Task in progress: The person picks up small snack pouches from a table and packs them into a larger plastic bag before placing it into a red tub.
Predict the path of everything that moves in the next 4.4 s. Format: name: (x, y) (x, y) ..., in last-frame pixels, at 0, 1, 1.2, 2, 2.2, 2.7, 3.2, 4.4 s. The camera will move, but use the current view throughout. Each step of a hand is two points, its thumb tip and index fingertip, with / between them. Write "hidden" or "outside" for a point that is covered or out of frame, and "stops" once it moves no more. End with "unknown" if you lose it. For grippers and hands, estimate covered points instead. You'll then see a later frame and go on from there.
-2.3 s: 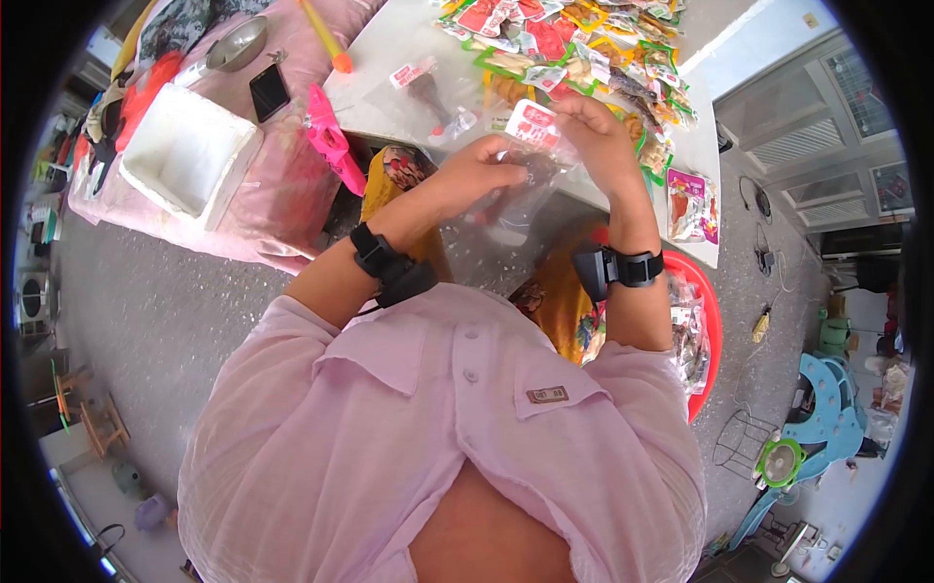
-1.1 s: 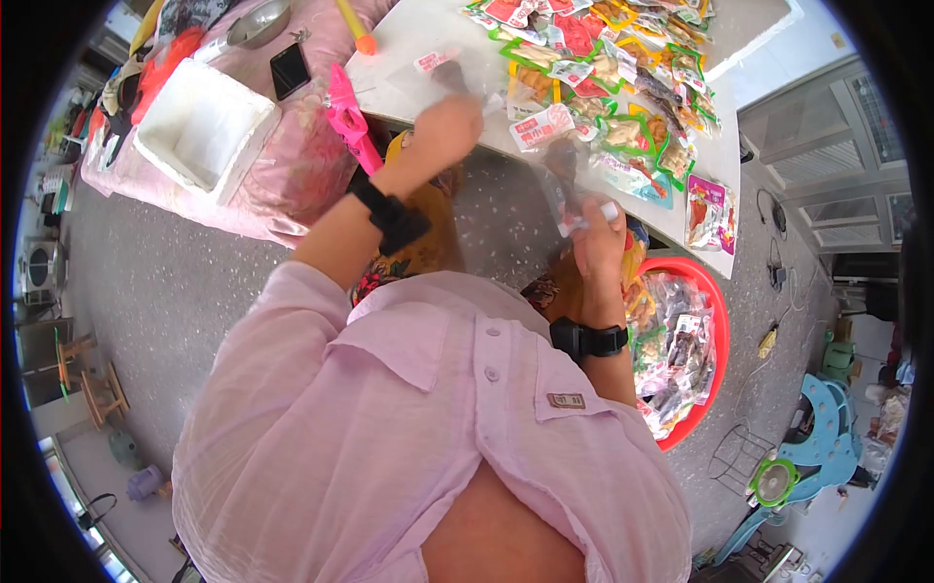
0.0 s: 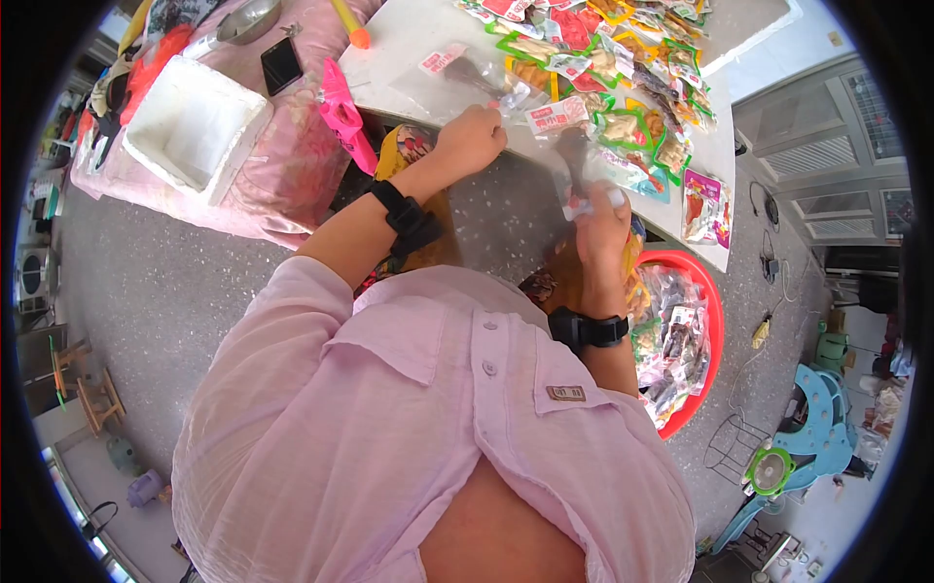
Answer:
clear pouch of dark meat with red-white label: (572, 152) (466, 100) (467, 99) (447, 83) stops
clear pouch of dark meat with red-white label: (655, 90) (655, 90) (655, 90) (655, 90) (655, 90) (638, 59) (558, 162) (560, 152)
clear plastic zip bag: (461, 85) (454, 87) (453, 83) (464, 69) (465, 66) (462, 65) (459, 73) (459, 79)
left hand: (499, 130)/(491, 129) (498, 128)/(494, 125) (496, 130)/(492, 127) (501, 128)/(498, 125) (501, 129)/(497, 125) (500, 130)/(497, 125) (535, 135)/(538, 129) (497, 126)/(494, 122)
right hand: (597, 185)/(595, 181) (515, 118)/(510, 111) (514, 135)/(516, 129) (668, 110)/(667, 108) (673, 89)/(678, 75) (658, 76)/(659, 75) (583, 160)/(579, 155) (599, 175)/(597, 171)

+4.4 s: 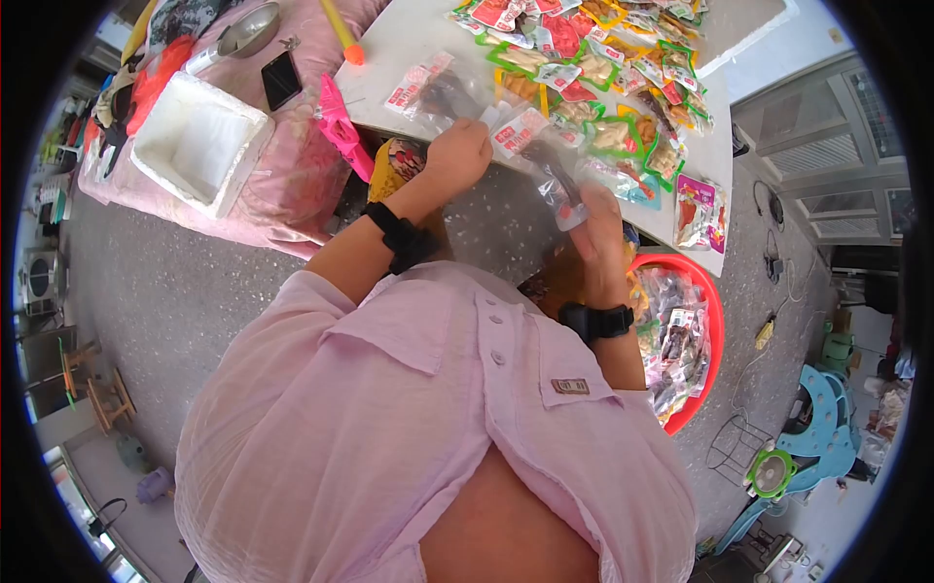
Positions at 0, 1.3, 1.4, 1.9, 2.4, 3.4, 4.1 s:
clear pouch of dark meat with red-white label: (546, 165) (449, 106) (447, 108) hidden hidden hidden hidden
clear plastic zip bag: (445, 98) (444, 105) (444, 108) (462, 122) (484, 192) (547, 262) (561, 287)
left hand: (484, 141)/(481, 137) (483, 168)/(485, 158) (483, 178)/(487, 160) (458, 168)/(462, 159) (461, 126)/(462, 128) (524, 219)/(533, 206) (554, 263)/(569, 250)
right hand: (584, 186)/(582, 182) (492, 139)/(493, 126) (502, 149)/(505, 135) (551, 187)/(552, 180) (544, 235)/(573, 175) (599, 250)/(598, 248) (588, 291)/(593, 286)

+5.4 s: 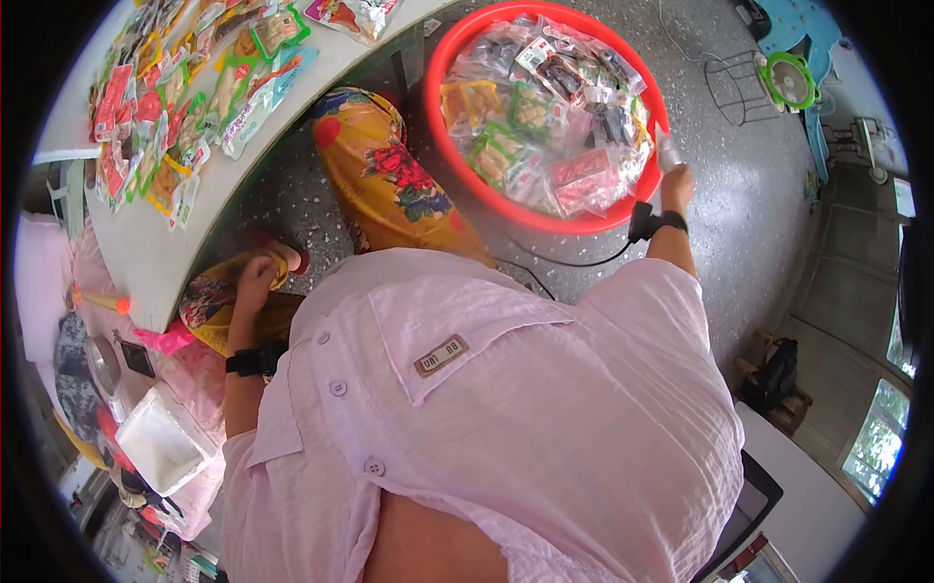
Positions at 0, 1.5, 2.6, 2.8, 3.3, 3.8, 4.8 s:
clear plastic zip bag: hidden hidden (134, 351) (184, 300) (197, 278) (192, 282) (120, 306)
left hand: (272, 269)/(272, 264) (172, 429)/(169, 435) (160, 363)/(163, 360) (190, 304)/(195, 302) (207, 283)/(203, 276) (217, 287)/(202, 272) (129, 305)/(110, 293)
right hand: (670, 170)/(672, 172) (322, 152)/(314, 140) (238, 204)/(234, 194) (205, 263)/(207, 256) (212, 256)/(215, 257) (211, 275)/(212, 276) (189, 215)/(192, 189)

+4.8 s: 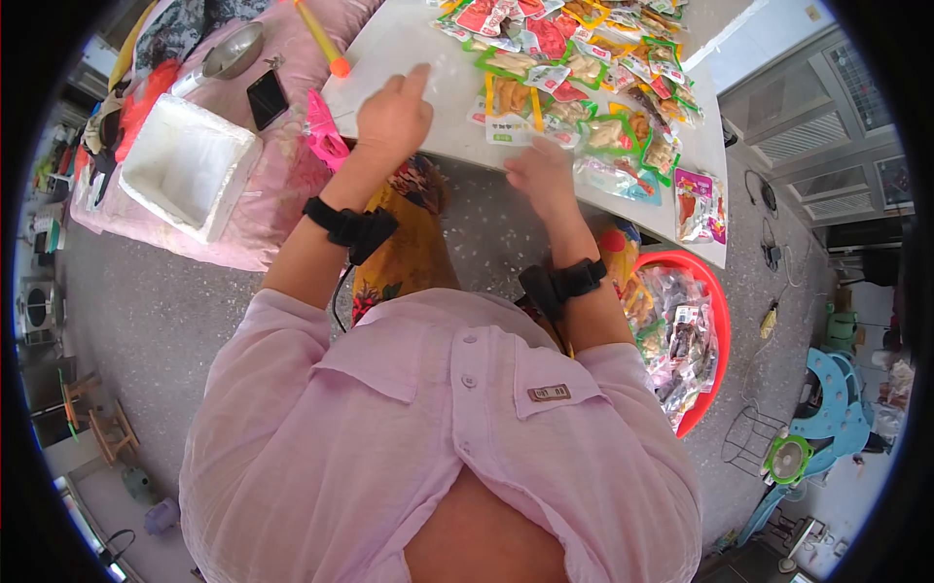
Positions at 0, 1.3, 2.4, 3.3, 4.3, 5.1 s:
clear plastic zip bag: (409, 87) (405, 104) (403, 105) (405, 114) (424, 114) (425, 110)
green-edged pouch of pale snacks: (606, 134) (634, 169) (590, 121) (508, 139) (443, 117) (444, 110)
green-edged pouch of pale snacks: (661, 154) (661, 154) (661, 154) (661, 154) (661, 154) (681, 161)
left hand: (416, 102)/(421, 69) (445, 136)/(450, 112) (460, 132)/(457, 128) (474, 132)/(467, 131) (472, 147)/(472, 138) (475, 149)/(470, 142)
right hand: (522, 153)/(531, 140) (656, 177)/(671, 169) (625, 134)/(619, 128) (530, 150)/(525, 140) (533, 137)/(529, 135) (694, 152)/(701, 150)

